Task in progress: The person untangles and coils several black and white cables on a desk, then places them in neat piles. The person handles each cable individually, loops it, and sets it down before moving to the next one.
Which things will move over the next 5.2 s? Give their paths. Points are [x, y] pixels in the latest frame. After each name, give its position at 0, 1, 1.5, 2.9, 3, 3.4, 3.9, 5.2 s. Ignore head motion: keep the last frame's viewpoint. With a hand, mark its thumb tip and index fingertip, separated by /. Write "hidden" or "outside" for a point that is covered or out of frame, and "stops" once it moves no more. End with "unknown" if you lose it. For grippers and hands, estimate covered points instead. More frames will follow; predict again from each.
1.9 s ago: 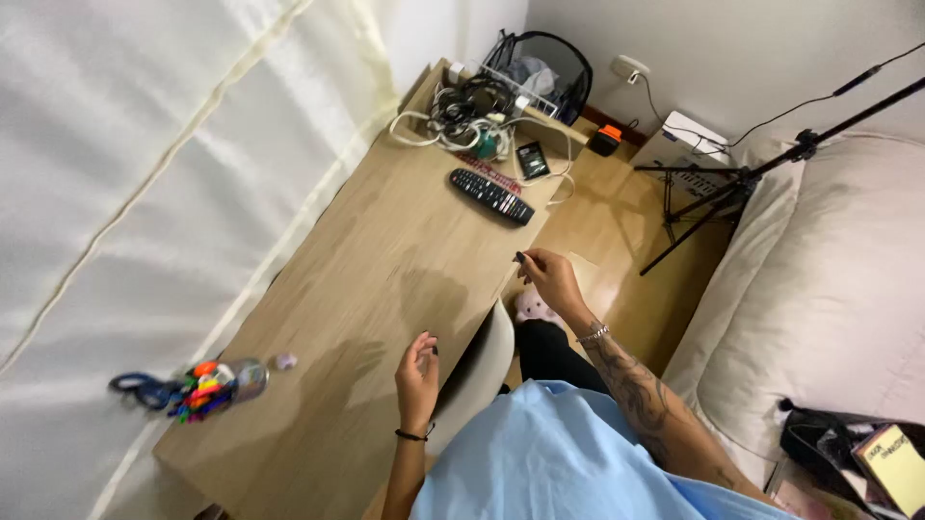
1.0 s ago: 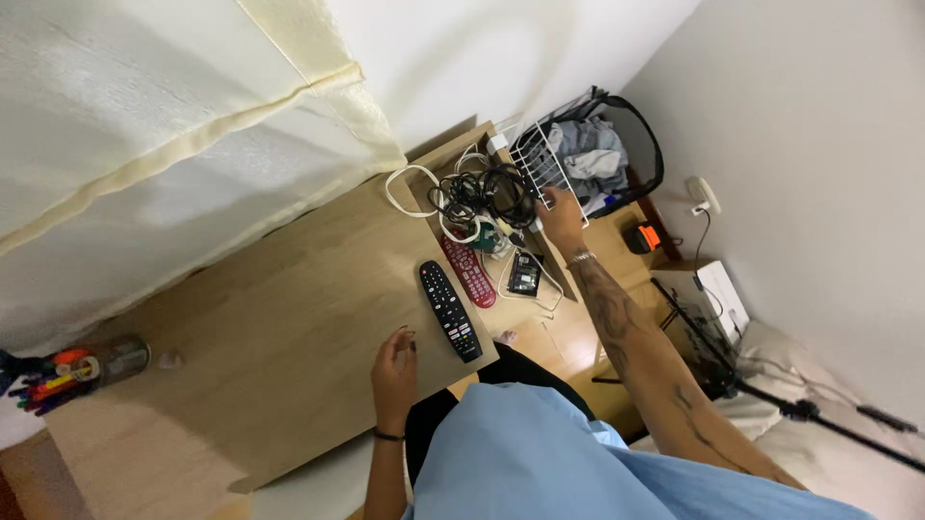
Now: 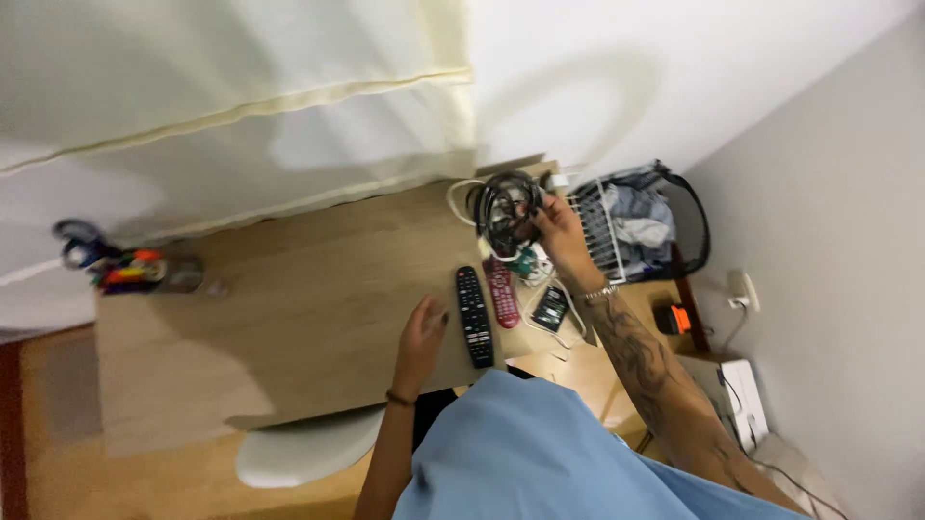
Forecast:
thick black power cord: [507, 207] [322, 347] [240, 358] [348, 351] [359, 353] [492, 285] [468, 382] [141, 331]
left hand: [443, 318]/[430, 297] [356, 349]/[343, 353] [234, 350]/[222, 358] [326, 315]/[334, 291] [359, 335]/[374, 292] [400, 295]/[419, 281] [351, 307]/[362, 289] [93, 328]/[89, 300]
right hand: [531, 211]/[529, 204] [412, 263]/[401, 264] [579, 207]/[545, 197] [439, 284]/[436, 289] [444, 299]/[445, 307] [681, 314]/[663, 252] [696, 288]/[708, 286] unknown

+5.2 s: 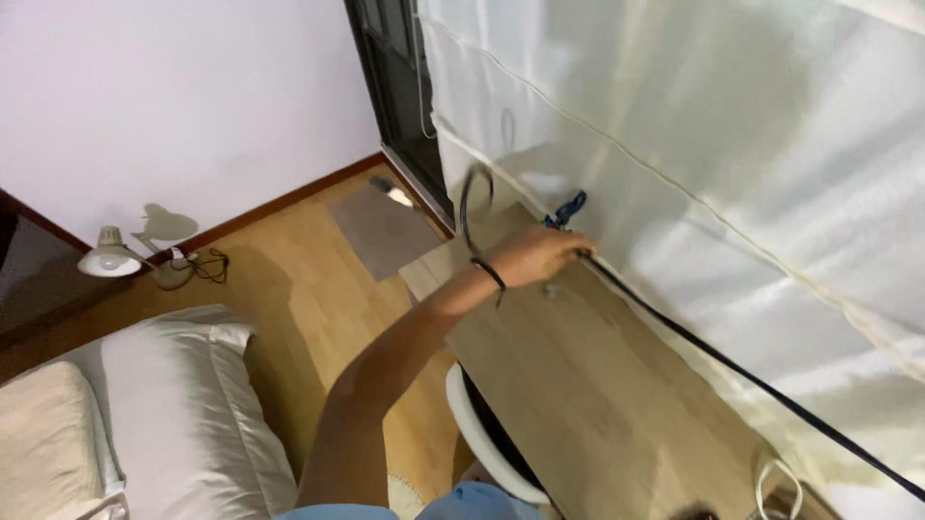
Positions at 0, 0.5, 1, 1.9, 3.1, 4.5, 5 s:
thick black power cord: [650, 309] [529, 223] [564, 221] [702, 435] [740, 484] outside [873, 425]
left hand: [570, 255]/[595, 246] [374, 125]/[397, 102] [391, 140]/[397, 127] [677, 386]/[703, 390] [677, 489]/[700, 474] outside [841, 349]/[849, 362]

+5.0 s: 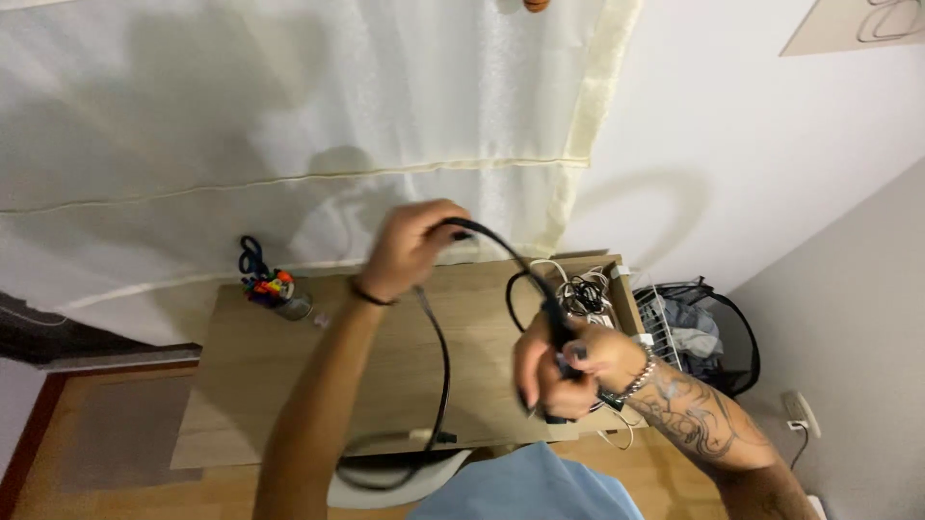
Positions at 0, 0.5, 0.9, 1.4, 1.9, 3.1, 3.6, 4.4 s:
thick black power cord: [506, 257] [590, 265] [524, 307] [628, 237] [538, 316] [521, 307] [517, 318] [453, 235]
left hand: [464, 223]/[476, 225] [507, 350]/[510, 349] [494, 267]/[495, 257] [531, 344]/[531, 338] [484, 291]/[498, 291] [510, 293]/[513, 309] [516, 281]/[511, 312] [381, 241]/[412, 268]
right hand: [567, 337]/[534, 415] [610, 176]/[609, 107] [550, 326]/[477, 393] [580, 187]/[654, 119] [499, 387]/[490, 391] [504, 319]/[509, 252] [507, 311]/[523, 294] [561, 275]/[548, 256]

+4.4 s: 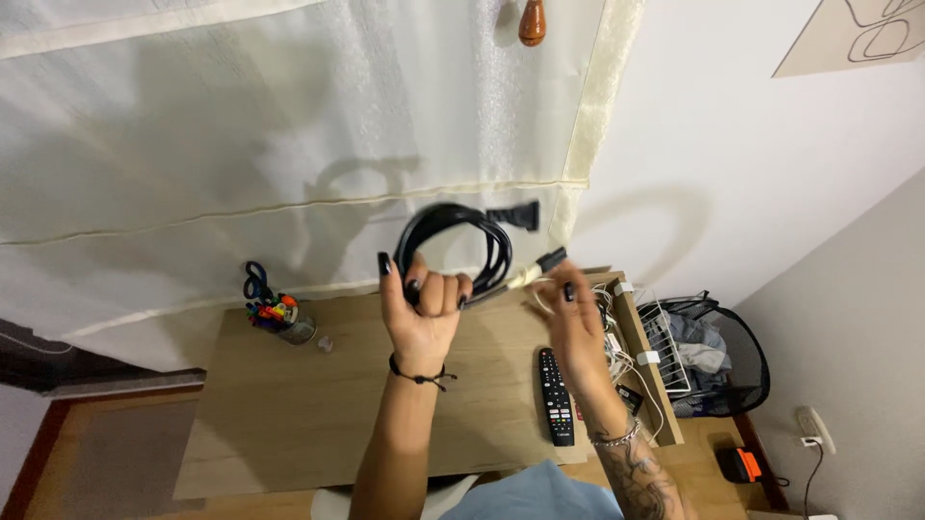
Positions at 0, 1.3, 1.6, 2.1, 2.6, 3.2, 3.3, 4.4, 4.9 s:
thick black power cord: [454, 254] [504, 317] [523, 325] [498, 330] [484, 302] [492, 269] [487, 269] [506, 290] [515, 301]
left hand: [384, 262]/[415, 288] [485, 289]/[478, 327] [526, 311]/[509, 349] [503, 323]/[493, 337] [470, 276]/[475, 268] [431, 257]/[445, 249] [434, 259]/[443, 250] [453, 277]/[466, 274] [488, 317]/[472, 290]
right hand: [561, 290]/[548, 272] [523, 317]/[531, 304] [527, 301]/[532, 271] [543, 334]/[547, 334] [570, 271]/[546, 268] [556, 309]/[549, 290] [554, 330]/[538, 322] [533, 296]/[542, 259] [562, 276]/[565, 246]

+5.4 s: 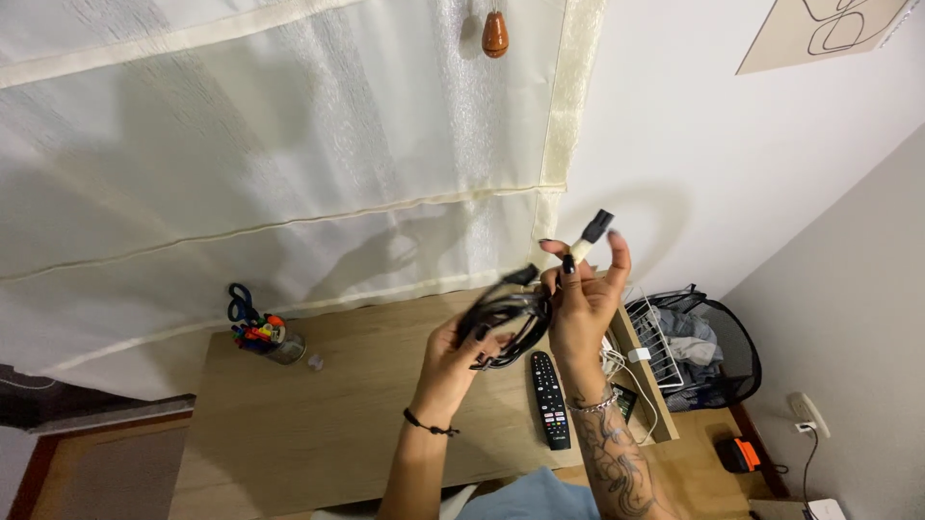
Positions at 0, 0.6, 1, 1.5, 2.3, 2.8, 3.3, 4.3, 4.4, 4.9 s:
thick black power cord: [509, 324] [455, 288] [489, 312] [495, 322] [486, 326] [495, 318] [491, 312] [519, 344] [518, 339] [511, 335]
left hand: [490, 328]/[490, 322] [426, 280]/[418, 267] [472, 318]/[469, 299] [457, 310]/[481, 300] [468, 318]/[471, 280] [468, 311]/[469, 289] [489, 311]/[467, 298] [505, 363]/[526, 334] [498, 349]/[507, 324] [489, 324]/[496, 315]
right hand: [569, 263]/[615, 235] [515, 336]/[504, 316] [494, 299]/[525, 282] [514, 298]/[506, 269] [511, 315]/[500, 275] [507, 313]/[524, 265] [517, 305]/[529, 271] [525, 327]/[517, 296] [527, 320]/[523, 296] [525, 313]/[527, 300]

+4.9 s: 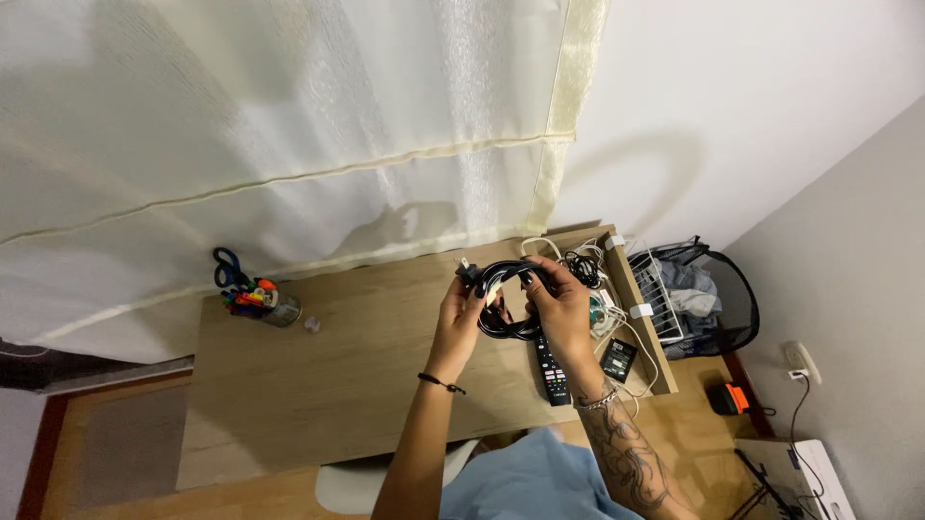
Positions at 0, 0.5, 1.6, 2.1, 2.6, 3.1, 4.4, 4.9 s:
thick black power cord: [512, 298] [487, 301] [490, 289] stops
thin black cable: [581, 269] [581, 269] [581, 269] [566, 266] [561, 265] [502, 287] [527, 288] [506, 301]
left hand: [489, 287]/[496, 278] [467, 297]/[465, 286] [471, 295]/[467, 310] [444, 331]/[434, 328] [538, 322]/[523, 278] [448, 319]/[431, 327] [452, 313]/[445, 293] [488, 316]/[477, 282]
right hand: [527, 274]/[529, 261] [562, 317]/[562, 302] [579, 345]/[581, 337] [572, 274]/[578, 260] [572, 278]/[574, 263] [590, 271]/[582, 250] [557, 209]/[546, 204] [536, 211]/[529, 203]

